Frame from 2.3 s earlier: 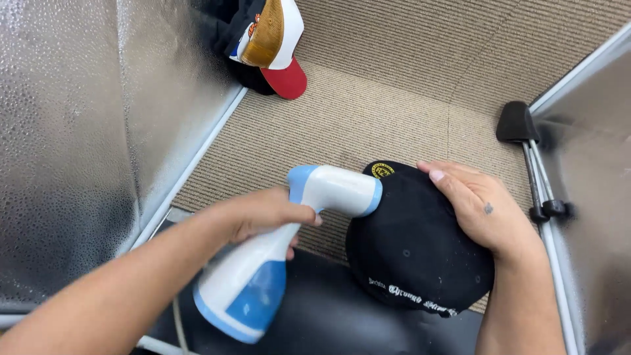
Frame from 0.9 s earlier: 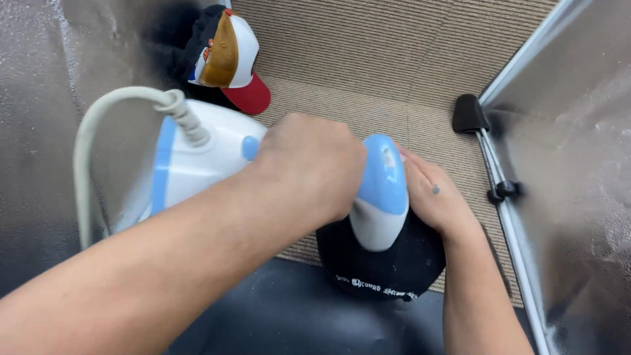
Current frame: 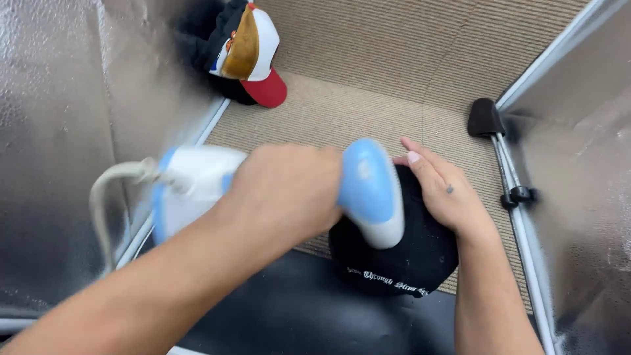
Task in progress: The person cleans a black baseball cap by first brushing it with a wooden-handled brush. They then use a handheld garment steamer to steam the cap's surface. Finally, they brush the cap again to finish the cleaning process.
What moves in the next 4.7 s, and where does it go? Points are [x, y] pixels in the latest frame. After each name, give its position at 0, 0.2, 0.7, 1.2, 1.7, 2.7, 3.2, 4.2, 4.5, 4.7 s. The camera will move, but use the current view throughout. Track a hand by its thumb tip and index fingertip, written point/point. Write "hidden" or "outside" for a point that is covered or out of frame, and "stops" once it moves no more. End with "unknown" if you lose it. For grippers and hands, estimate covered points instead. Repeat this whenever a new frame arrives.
white and blue handheld garment steamer: [276, 192] [274, 192] [274, 186] [210, 114] [214, 117] stops
black baseball cap with white lettering: [396, 240] [392, 235] [387, 229] [386, 221] [390, 223] [402, 239] [402, 243] [402, 241] [402, 238] [399, 244]
wooden-handled bristle brush: hidden hidden hidden hidden hidden [492, 236] [503, 216] [471, 219] [443, 155] [452, 170]
left hand: [325, 184]/[325, 186] [317, 195]/[319, 174] [311, 177]/[279, 163] [225, 107]/[203, 100] [236, 125]/[201, 119] [376, 288]/[333, 233] [372, 285]/[335, 233] [344, 284]/[316, 243] outside/[363, 287] [426, 345]/[351, 275]
right hand: [412, 156]/[401, 141] [411, 153]/[402, 138] [411, 153]/[399, 138] [412, 149]/[396, 137] [416, 152]/[399, 144] [515, 265]/[521, 256] [507, 231]/[531, 195] [496, 255]/[473, 250] [460, 152]/[451, 143] [468, 168]/[454, 152]

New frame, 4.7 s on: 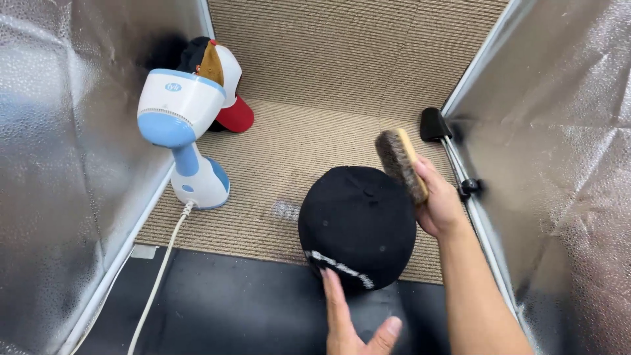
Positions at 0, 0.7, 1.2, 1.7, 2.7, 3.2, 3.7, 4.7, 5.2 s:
black baseball cap with white lettering: [357, 227] [340, 237] [342, 237] [336, 237] [337, 235] [332, 230] [335, 240] [333, 232] [332, 226]
wooden-handled bristle brush: [402, 167] [387, 212] [384, 153] [365, 170] [324, 168] [362, 227] [383, 254] [391, 211] [394, 194]
left hand: [398, 322]/[326, 272] [327, 240]/[292, 202] [319, 242]/[289, 205] [317, 249]/[274, 218] [313, 222]/[296, 188] [313, 221]/[295, 188] [313, 221]/[295, 189] [314, 224]/[280, 190] [318, 196]/[282, 164]
right hand: [414, 162]/[402, 151] [404, 254]/[409, 216] [391, 173]/[389, 152] [377, 174]/[370, 174] [331, 189]/[327, 167] [369, 263]/[372, 232] [389, 291]/[396, 256] [367, 167]/[360, 167] [403, 187]/[399, 178]

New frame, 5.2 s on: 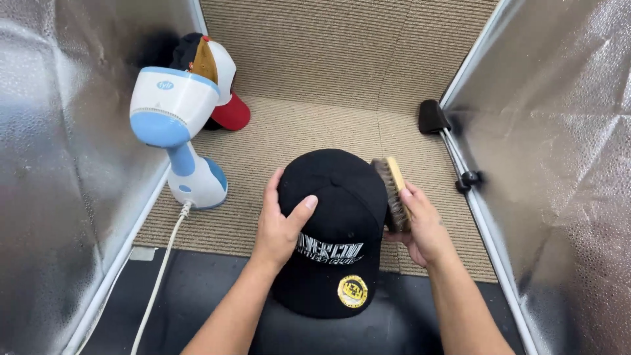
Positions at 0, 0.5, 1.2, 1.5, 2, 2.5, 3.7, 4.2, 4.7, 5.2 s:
wooden-handled bristle brush: [393, 194] [294, 214] [326, 147] [314, 154] [366, 158] hidden [406, 253] [457, 267] [393, 275] [425, 268]
left hand: [316, 199]/[279, 168] [283, 274]/[271, 249] [281, 274]/[270, 254] [282, 273]/[270, 253] [284, 275]/[271, 255] [285, 275]/[271, 255] [284, 280]/[279, 269] [293, 293]/[293, 301] [294, 294]/[294, 305] [289, 291]/[291, 301]
right hand: [402, 188]/[398, 178] [306, 233]/[298, 220] [332, 145]/[331, 151] [329, 164]/[320, 155] [379, 160]/[375, 148] [361, 180]/[353, 184] [418, 290]/[423, 259] [463, 297]/[469, 274] [402, 307]/[403, 281] [431, 299]/[436, 278]

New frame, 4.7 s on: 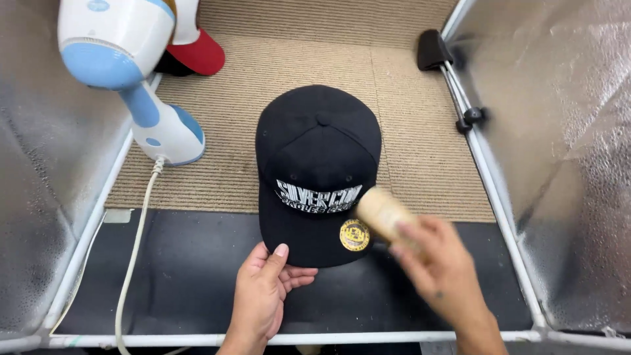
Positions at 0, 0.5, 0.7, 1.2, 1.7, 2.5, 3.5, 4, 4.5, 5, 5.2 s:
black baseball cap with white lettering: [317, 176] [319, 177] [319, 175] [323, 182] [323, 185] [329, 182] [314, 184] [318, 175] [318, 173] stops
wooden-handled bristle brush: [390, 221] [425, 211] [401, 217] [399, 192] [356, 155] [308, 120] [245, 133] [308, 80] [339, 109] [332, 74] [324, 76]
left hand: [286, 246]/[287, 256] [280, 243]/[283, 252] [280, 244]/[285, 250] [283, 245]/[282, 255] [284, 249]/[283, 256] [326, 145]/[288, 107] [250, 161]/[236, 126] [300, 91]/[312, 76] [320, 128]/[341, 107] [327, 68]/[333, 65] [268, 103]/[265, 116]
right hand: [399, 253]/[402, 226] [430, 243]/[437, 221] [410, 247]/[412, 221] [408, 237]/[419, 206] [365, 200]/[373, 167] [324, 213]/[329, 156] [336, 172]/[342, 147] [320, 191]/[320, 164] stops

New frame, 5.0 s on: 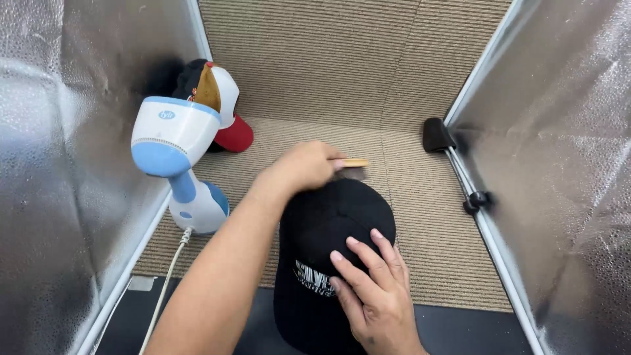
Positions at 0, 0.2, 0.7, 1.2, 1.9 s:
wooden-handled bristle brush: [345, 167] [338, 168] [320, 170] [310, 166] [271, 221]
left hand: [341, 163]/[346, 158] [287, 185]/[284, 195] [315, 168]/[313, 173] [307, 164]/[307, 157] [265, 226]/[259, 207]
right hand: [336, 281]/[335, 257] [336, 280]/[335, 257] [337, 281]/[335, 257] [339, 283]/[336, 258] [378, 257]/[400, 223]

